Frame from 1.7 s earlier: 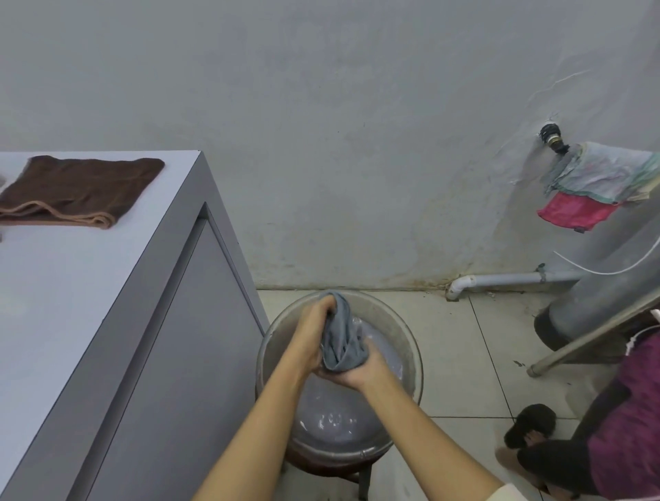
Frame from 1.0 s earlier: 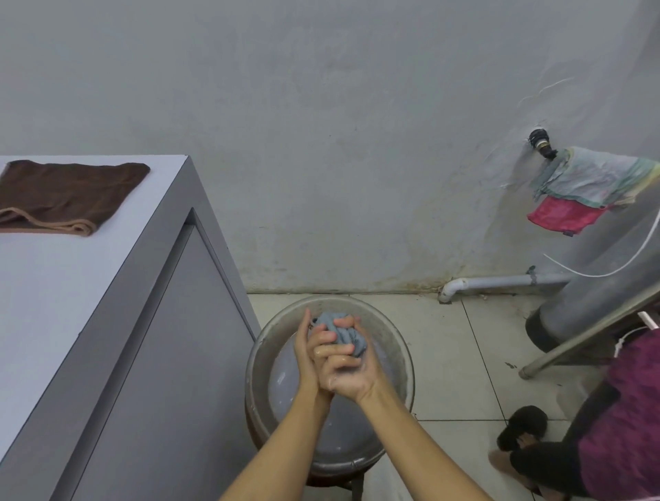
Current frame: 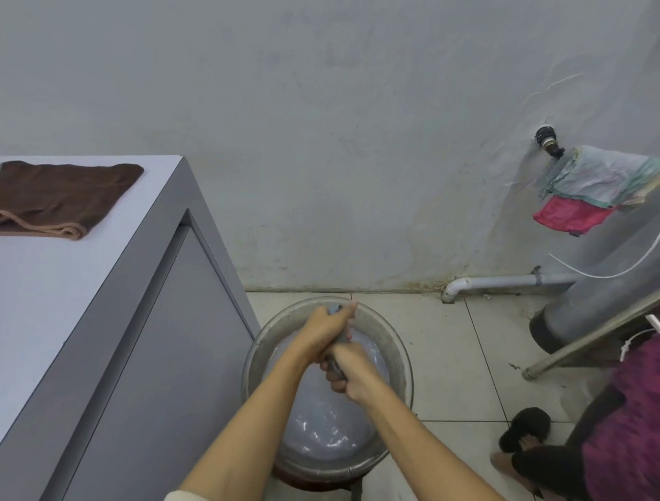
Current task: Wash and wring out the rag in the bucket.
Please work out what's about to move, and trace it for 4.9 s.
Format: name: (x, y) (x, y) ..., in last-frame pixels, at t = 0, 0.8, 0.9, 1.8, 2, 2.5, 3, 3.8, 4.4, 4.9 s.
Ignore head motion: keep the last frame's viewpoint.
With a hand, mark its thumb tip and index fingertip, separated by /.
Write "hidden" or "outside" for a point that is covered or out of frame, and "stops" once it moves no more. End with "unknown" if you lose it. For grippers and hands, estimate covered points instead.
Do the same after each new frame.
gray rag: (335, 346) (342, 342) (339, 345) (345, 348) (351, 343) (339, 323) (322, 330) (334, 328) (352, 259) (351, 214)
left hand: (358, 299)/(356, 322) (357, 296)/(357, 307) (348, 296)/(349, 307) (332, 338)/(337, 333) (331, 351)/(331, 345) (339, 352)/(345, 311) (332, 251)/(359, 237) (336, 297)/(328, 291) (335, 229)/(338, 236) (313, 162)/(338, 168)
right hand: (325, 357)/(325, 359) (310, 356)/(324, 353) (317, 348)/(320, 352) (330, 377)/(337, 369) (339, 361)/(338, 371) (332, 348)/(334, 340) (290, 325)/(301, 328) (322, 340)/(321, 346) (378, 239)/(366, 254) (392, 197)/(407, 198)

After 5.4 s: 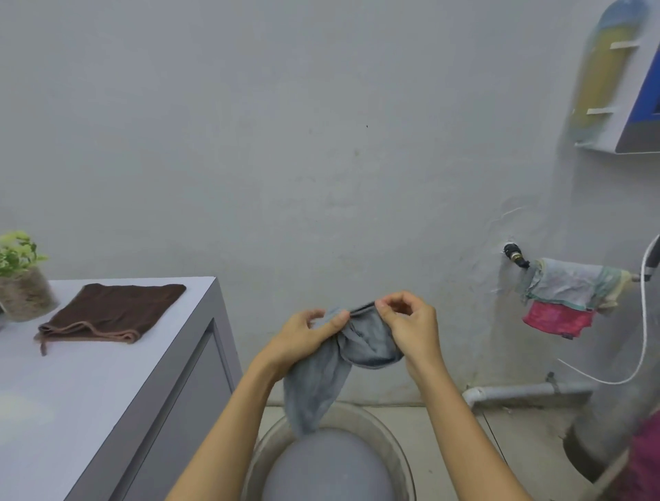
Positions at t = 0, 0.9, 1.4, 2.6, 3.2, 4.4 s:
gray rag: (338, 355) (334, 347) (347, 343) (356, 377) (351, 387) (350, 364)
left hand: (349, 314)/(344, 322) (344, 303)/(340, 298) (284, 288)/(283, 291) (259, 342)/(279, 329) (264, 347)/(274, 345) (267, 314)/(270, 309)
right hand: (375, 301)/(381, 307) (359, 311)/(357, 321) (397, 306)/(405, 303) (441, 338)/(429, 316) (388, 361)/(392, 342) (413, 338)/(413, 346)

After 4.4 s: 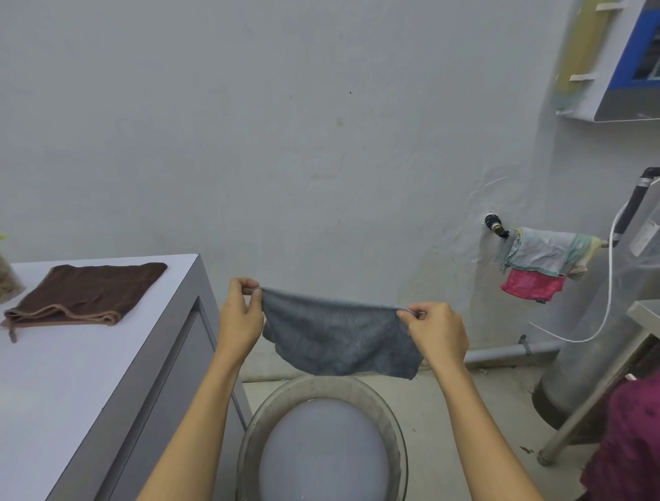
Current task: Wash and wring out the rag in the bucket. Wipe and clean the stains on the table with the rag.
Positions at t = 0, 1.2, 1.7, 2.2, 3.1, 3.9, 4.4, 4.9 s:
gray rag: (342, 335) (362, 341) (358, 346) (312, 321) (334, 359) (255, 332) (26, 391) (13, 431)
left hand: (255, 289)/(258, 285) (363, 290)/(377, 274) (340, 272)/(344, 281) (305, 263)/(307, 266) (343, 281)/(348, 287) (244, 304)/(241, 269) outside outside
right hand: (403, 307)/(403, 315) (362, 304)/(366, 276) (357, 303)/(355, 298) (334, 342)/(336, 325) (348, 306)/(353, 292) (277, 285)/(257, 285) (1, 345)/outside outside

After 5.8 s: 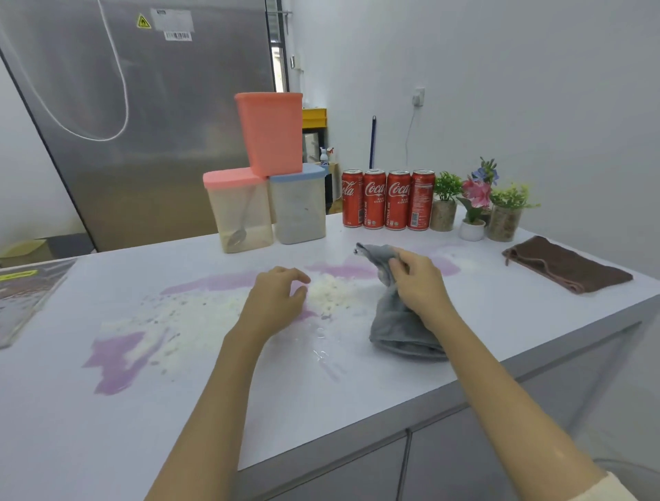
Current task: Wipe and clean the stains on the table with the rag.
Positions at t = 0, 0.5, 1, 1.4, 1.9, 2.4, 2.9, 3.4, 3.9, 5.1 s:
gray rag: (402, 312) (323, 346) (393, 310) (321, 322) (498, 273) (413, 283) (455, 262) (439, 256) (395, 257) (366, 286)
left hand: (301, 286)/(309, 281) (246, 272)/(257, 260) (269, 288)/(280, 271) (264, 283)/(277, 266) (393, 251)/(400, 239) (369, 243)/(373, 238) (363, 245)/(368, 239) (354, 243)/(360, 236) (334, 248)/(336, 238) (322, 235)/(328, 227)
right hand: (393, 257)/(382, 245) (295, 320)/(311, 291) (392, 273)/(390, 269) (318, 292)/(309, 285) (497, 227)/(490, 216) (401, 250)/(391, 250) (442, 234)/(439, 232) (426, 219)/(415, 225) (384, 233)/(383, 232) (364, 255)/(353, 252)

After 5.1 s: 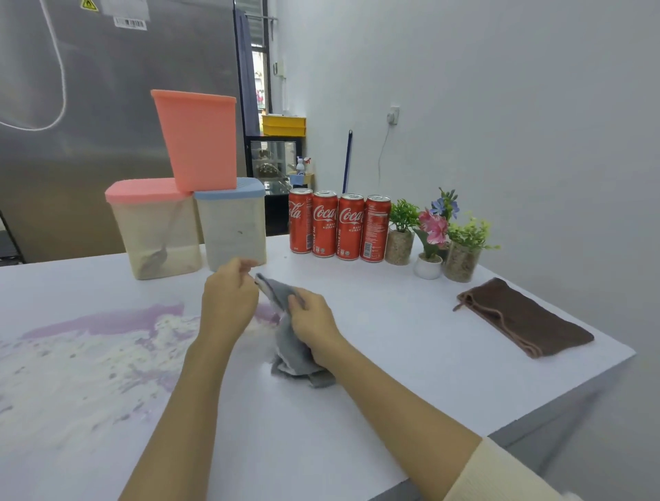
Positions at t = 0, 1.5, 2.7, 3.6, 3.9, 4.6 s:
gray rag: (293, 336) (346, 318) (363, 323) (309, 357) (276, 347) (359, 308)
left hand: (238, 273)/(251, 261) (253, 295)/(265, 276) (246, 288)/(261, 274) (231, 297)/(243, 278) (234, 296)/(245, 277) (257, 286)/(266, 271)
right hand: (293, 298)/(283, 291) (341, 301)/(341, 293) (358, 287)/(354, 284) (298, 326)/(293, 308) (271, 315)/(260, 307) (351, 282)/(366, 270)

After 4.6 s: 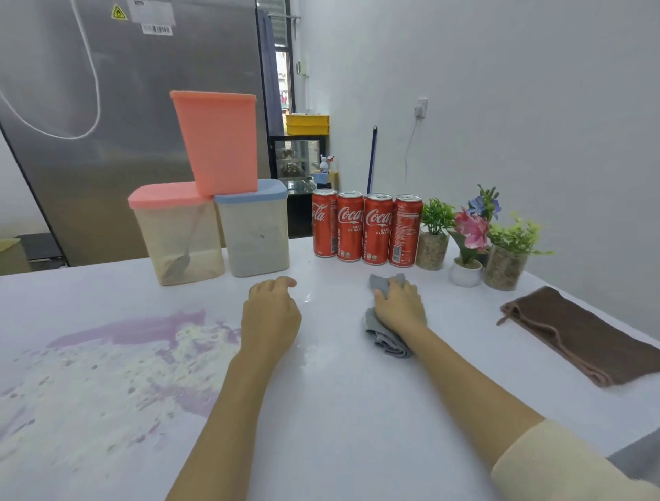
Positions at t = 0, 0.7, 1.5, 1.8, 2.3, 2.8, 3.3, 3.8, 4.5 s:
gray rag: (388, 318) (320, 272) (310, 336) (406, 333) (287, 361) (447, 335) (324, 301) (397, 308) (339, 364)
left hand: (278, 295)/(288, 279) (262, 291)/(269, 270) (232, 286)/(248, 269) (228, 315)/(247, 297) (226, 309)/(242, 291) (314, 308)/(327, 291) (254, 302)/(262, 280) (283, 297)/(294, 279) (187, 318)/(213, 297)
right hand: (379, 289)/(395, 276) (306, 247)/(299, 242) (296, 298)/(280, 297) (390, 307)/(388, 302) (290, 321)/(272, 316) (447, 309)/(454, 300) (307, 284)/(320, 269) (386, 276)/(370, 265) (320, 337)/(317, 329)

